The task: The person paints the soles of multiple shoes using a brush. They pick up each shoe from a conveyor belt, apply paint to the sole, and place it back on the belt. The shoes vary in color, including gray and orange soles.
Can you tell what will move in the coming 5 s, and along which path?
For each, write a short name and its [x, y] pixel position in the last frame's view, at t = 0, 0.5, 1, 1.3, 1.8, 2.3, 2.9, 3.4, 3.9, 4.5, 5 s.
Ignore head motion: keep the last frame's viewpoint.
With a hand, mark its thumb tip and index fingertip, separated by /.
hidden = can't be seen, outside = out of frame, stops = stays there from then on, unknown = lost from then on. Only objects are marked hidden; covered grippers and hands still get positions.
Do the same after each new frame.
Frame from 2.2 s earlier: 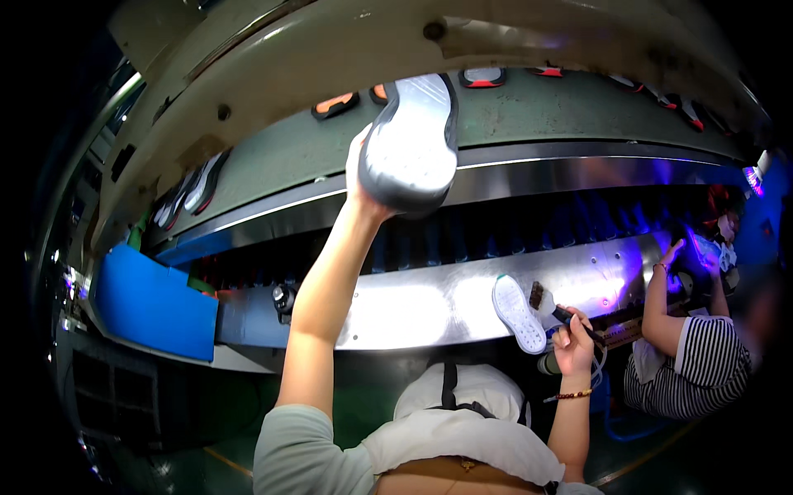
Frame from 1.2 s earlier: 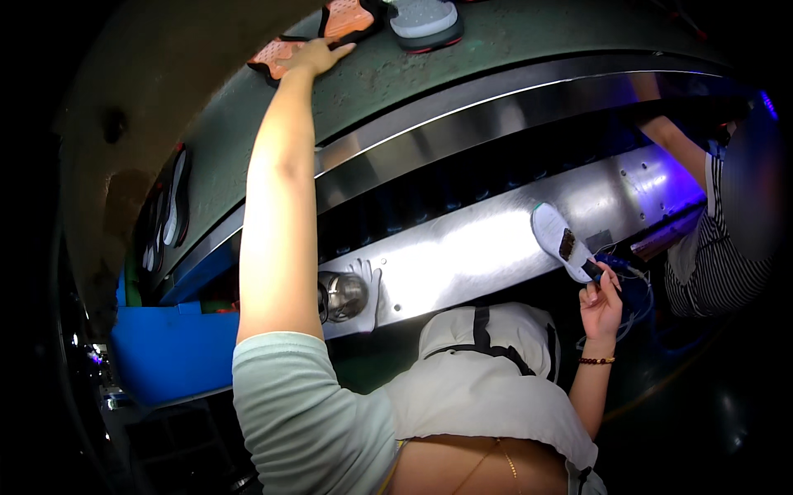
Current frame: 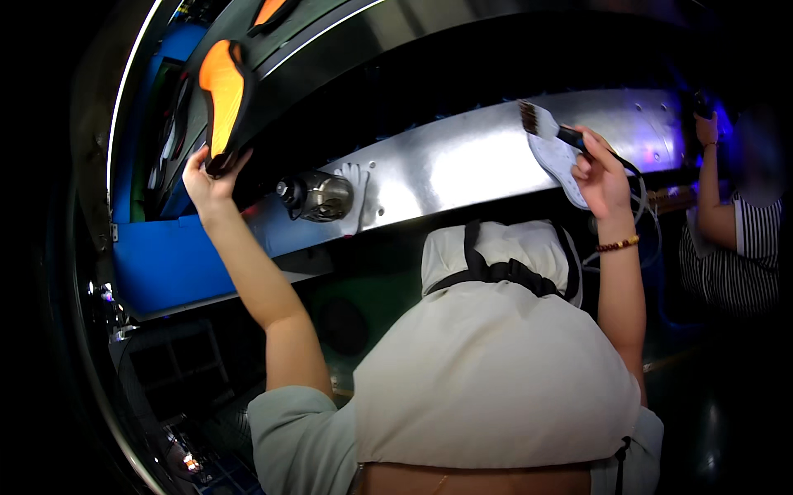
black-handled brush with tube: [564, 134] [586, 159] [597, 160] [582, 156] [464, 75] [478, 221] [433, 156] [437, 153] [483, 183] [450, 174] [431, 173]
orange sole with black rim: [226, 104] [286, 175] [427, 239] [469, 189] [435, 166] [348, 176] [392, 180] [278, 144] [236, 133] [363, 51] [344, 57]
left hand: [196, 155]/[206, 143] [304, 239]/[306, 204] [342, 219]/[360, 173] [381, 141]/[438, 108] [382, 133]/[448, 103] [336, 156]/[392, 123] [341, 147]/[412, 106] [289, 145]/[329, 90] [254, 142]/[289, 86] [306, 156]/[376, 88] [316, 134]/[339, 106]
right hand: [589, 138]/[577, 129] [606, 165]/[600, 158] [612, 169]/[606, 155] [597, 164]/[590, 141] [471, 76]/[464, 63] [476, 225]/[468, 213] [448, 156]/[436, 144] [450, 173]/[441, 157] [497, 214]/[481, 195] [481, 176]/[472, 155] [450, 202]/[440, 180]

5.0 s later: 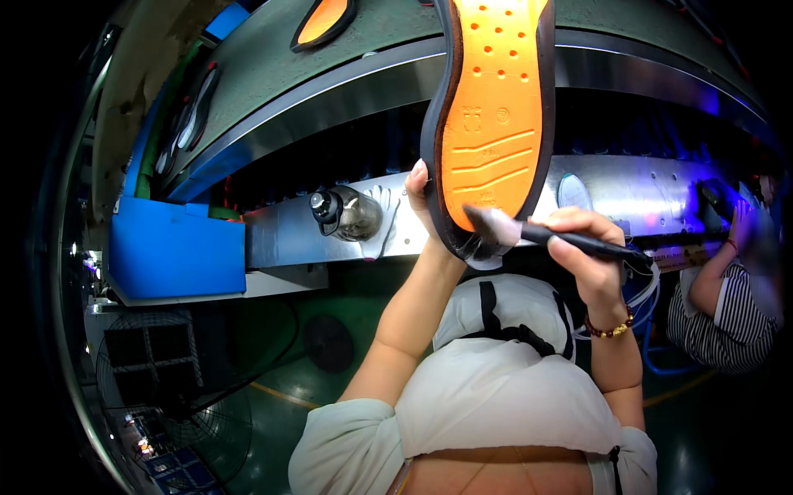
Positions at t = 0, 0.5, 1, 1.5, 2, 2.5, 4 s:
black-handled brush with tube: [533, 233] [534, 228] [519, 277] [529, 234] [557, 242] [577, 254] [572, 158]
orange sole with black rim: [493, 109] [499, 100] [522, 107] [545, 125] [539, 193] [510, 210] [523, 201]
left hand: [419, 165]/[449, 145] [418, 145]/[446, 130] [427, 137]/[464, 122] [447, 128]/[497, 122] [472, 160]/[508, 174] [439, 183]/[475, 190] [454, 164]/[523, 157]
right hand: [543, 259]/[541, 240] [544, 253]/[539, 235] [534, 274]/[525, 260] [542, 253]/[534, 237] [568, 268]/[559, 257] [581, 267]/[570, 253] [566, 181]/[563, 167]

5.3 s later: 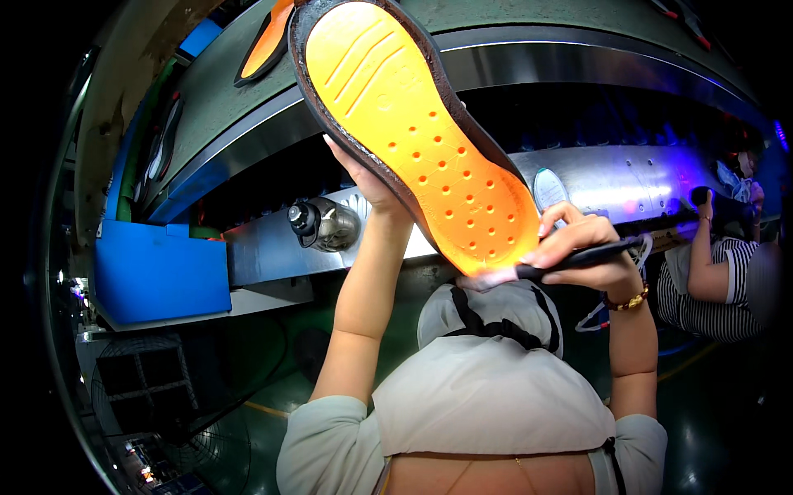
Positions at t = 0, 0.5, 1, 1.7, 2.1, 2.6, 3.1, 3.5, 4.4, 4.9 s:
black-handled brush with tube: [539, 267] [526, 280] [529, 260] [569, 263] [565, 234] [561, 208] [573, 203] [580, 229] [606, 246] [578, 204]
orange sole with black rim: [419, 142] [475, 121] [519, 202] [480, 235] [477, 222] [421, 193] [188, 110] stops
left hand: [326, 135]/[383, 89] [395, 171]/[446, 144] [476, 167]/[499, 189] [421, 199]/[439, 212] [404, 199]/[434, 211] [318, 211]/[366, 188] [249, 57]/[263, 51] outside outside [421, 20]/outside
right hand: [546, 276]/[540, 258] [538, 281]/[527, 262] [551, 273]/[537, 264] [578, 270]/[567, 259] [581, 255]/[571, 234] [570, 221]/[562, 197] [588, 210]/[582, 196] [590, 238]/[590, 228] [609, 253]/[610, 248] [592, 214]/[590, 205]

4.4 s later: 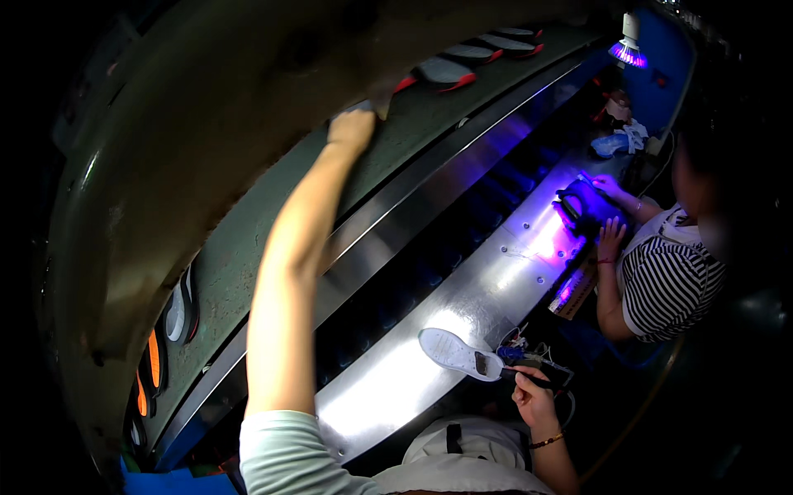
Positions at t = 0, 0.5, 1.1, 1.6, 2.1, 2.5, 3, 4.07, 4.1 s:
black-handled brush with tube: [511, 372] [456, 366] [427, 412] [408, 411] [451, 395] [482, 386] [456, 358] [322, 425] [319, 426]
orange sole with black rim: [156, 359] [156, 359] [155, 386] [196, 448] [208, 284] [174, 319] [224, 386] [377, 438] [379, 439]
gray sole with red tip: [361, 106] [257, 207] stops
left hand: [360, 128]/[361, 118] [218, 337]/[202, 318] [171, 422]/[166, 423] outside/[223, 487] [198, 348]/[204, 336] [172, 363]/[173, 348] [235, 449]/[227, 421] [302, 458]/[331, 426] [303, 458]/[333, 424]
right hand: [517, 375]/[516, 369] [472, 368]/[467, 360] [434, 411]/[428, 403] [418, 409]/[410, 401] [465, 393]/[458, 385] [496, 383]/[490, 376] [472, 360]/[462, 348] [327, 426]/[317, 412] [325, 429]/[315, 417]

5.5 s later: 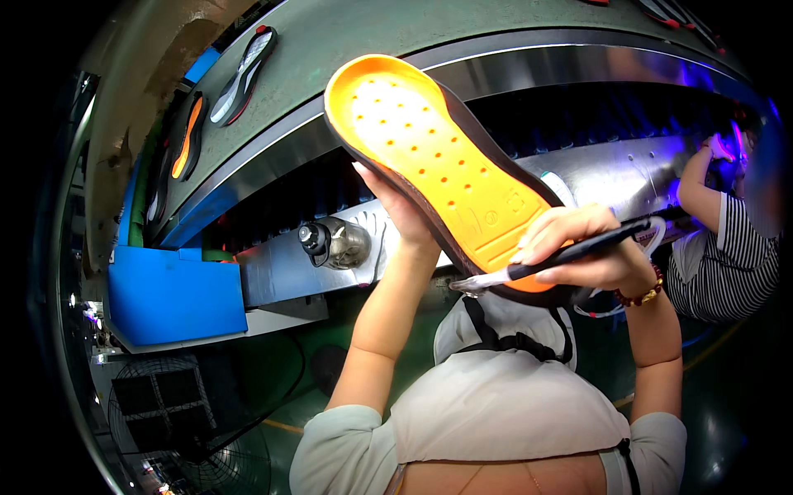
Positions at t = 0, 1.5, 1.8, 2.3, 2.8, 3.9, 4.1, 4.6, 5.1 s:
black-handled brush with tube: [527, 269] [510, 269] [510, 257] [512, 249] [497, 266] [560, 241] [570, 264] [559, 180] [545, 255]
orange sole with black rim: [446, 177] [454, 130] [452, 125] [456, 122] [473, 123] [499, 223] [475, 216] [522, 206] [498, 191]
left hand: [356, 167]/[400, 121] [404, 201]/[432, 176] [396, 188]/[423, 164] [388, 178]/[415, 167] [388, 161]/[426, 138] [433, 215]/[465, 212] [378, 188]/[419, 186] [476, 171]/[531, 174] [448, 169]/[504, 163]
right hand: [540, 262]/[532, 248] [526, 271]/[519, 253] [521, 255]/[514, 239] [527, 252]/[518, 238] [516, 270]/[507, 254] [564, 257]/[553, 247] [589, 281]/[579, 262] [563, 181]/[560, 171] [537, 250]/[534, 239]

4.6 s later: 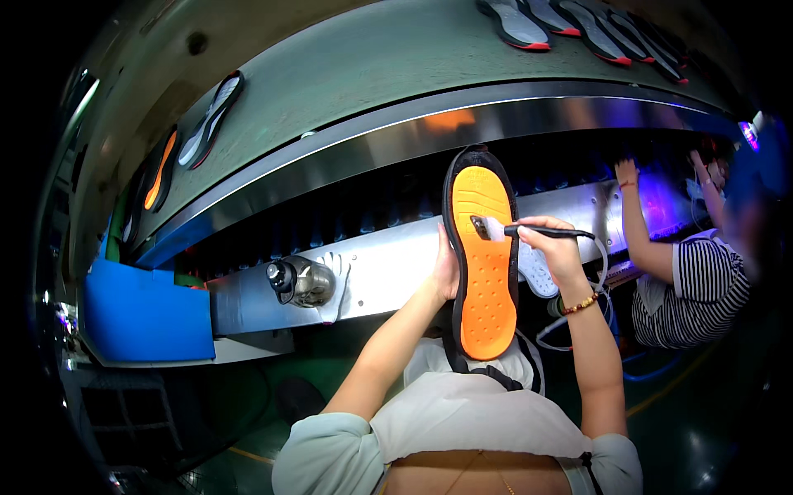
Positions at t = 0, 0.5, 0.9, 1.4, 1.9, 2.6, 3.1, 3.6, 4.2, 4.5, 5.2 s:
black-handled brush with tube: [518, 230] [500, 303] [495, 215] [482, 301] [477, 314] [468, 299] [488, 323] [497, 334] [522, 311] [530, 292] [554, 260]
orange sole with black rim: [482, 254] [458, 240] [476, 252] [414, 233] [374, 219] [423, 188] [470, 242] [471, 294] [448, 295] [440, 286] [406, 215]
left hand: [439, 220]/[492, 222] [411, 219]/[466, 213] [410, 225]/[476, 212] [347, 224]/[403, 185] [306, 215]/[382, 158] [354, 242]/[409, 204] [412, 233]/[444, 238] [442, 269]/[452, 277] [379, 274]/[392, 277] [373, 259]/[395, 264] [340, 234]/[382, 228]
right hand: [522, 231]/[520, 221] [493, 298]/[490, 288] [502, 225]/[495, 213] [487, 307]/[479, 293] [492, 322]/[484, 308] [485, 308]/[479, 291] [501, 331]/[488, 319] [506, 342]/[494, 339] [527, 323]/[517, 315] [537, 303]/[526, 291] [568, 267]/[558, 257]

